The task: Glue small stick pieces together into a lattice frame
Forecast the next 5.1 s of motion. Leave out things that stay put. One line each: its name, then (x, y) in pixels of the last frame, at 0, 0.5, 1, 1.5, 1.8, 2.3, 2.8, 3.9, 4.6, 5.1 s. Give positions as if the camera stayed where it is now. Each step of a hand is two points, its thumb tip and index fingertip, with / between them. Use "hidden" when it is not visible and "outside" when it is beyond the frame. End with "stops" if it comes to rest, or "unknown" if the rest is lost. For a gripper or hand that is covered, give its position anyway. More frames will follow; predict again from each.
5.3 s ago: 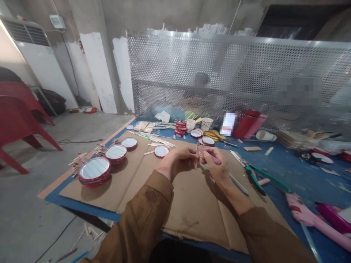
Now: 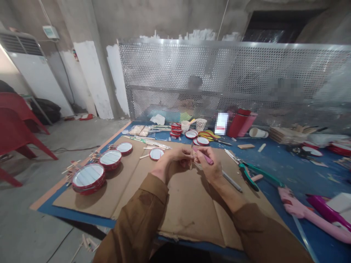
pink craft knife: (205, 156) (207, 157) (205, 157) (209, 155) (209, 155) (212, 153) (213, 152) (218, 153) (208, 158) (205, 157)
right hand: (198, 151)/(197, 151) (199, 150)/(198, 151) (197, 151)/(196, 152) (202, 148)/(201, 149) (202, 147)/(200, 148) (206, 147)/(204, 147) (206, 146)/(204, 148) (209, 143)/(206, 148) (198, 150)/(200, 151) (196, 152)/(195, 152)

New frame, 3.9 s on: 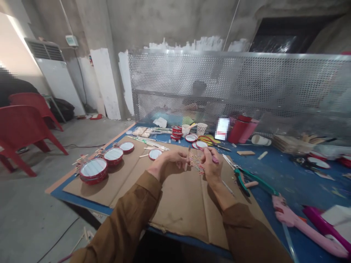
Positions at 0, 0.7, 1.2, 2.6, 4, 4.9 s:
pink craft knife: (212, 156) (202, 160) stops
small wooden stick lattice: (196, 159) (191, 161) stops
right hand: (205, 147)/(202, 151) (194, 153)/(196, 154) (192, 154)/(192, 154) stops

